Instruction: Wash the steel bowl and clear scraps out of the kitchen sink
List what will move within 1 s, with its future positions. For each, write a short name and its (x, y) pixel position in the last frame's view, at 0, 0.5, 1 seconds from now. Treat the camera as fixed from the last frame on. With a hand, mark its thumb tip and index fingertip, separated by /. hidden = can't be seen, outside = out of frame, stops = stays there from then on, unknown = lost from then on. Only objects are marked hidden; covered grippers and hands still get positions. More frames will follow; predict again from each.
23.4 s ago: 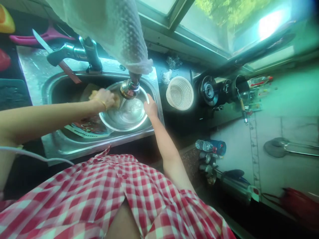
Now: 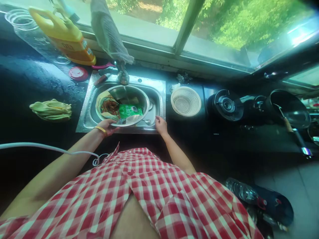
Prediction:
steel bowl: (125, 106) (113, 88) hidden
bunch of plastic food wrappers: (119, 110) (103, 93) hidden
left hand: (117, 123)/(116, 119) (103, 111)/(108, 107) unknown

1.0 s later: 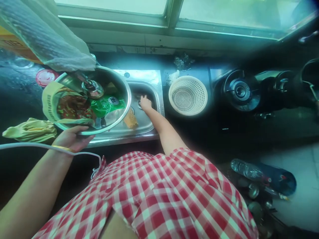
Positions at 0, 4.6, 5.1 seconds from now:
tan dish sponge: (131, 119) (110, 130) (97, 120)
right hand: (141, 102)/(141, 99) (115, 132)/(110, 133) (102, 122)/(100, 119)

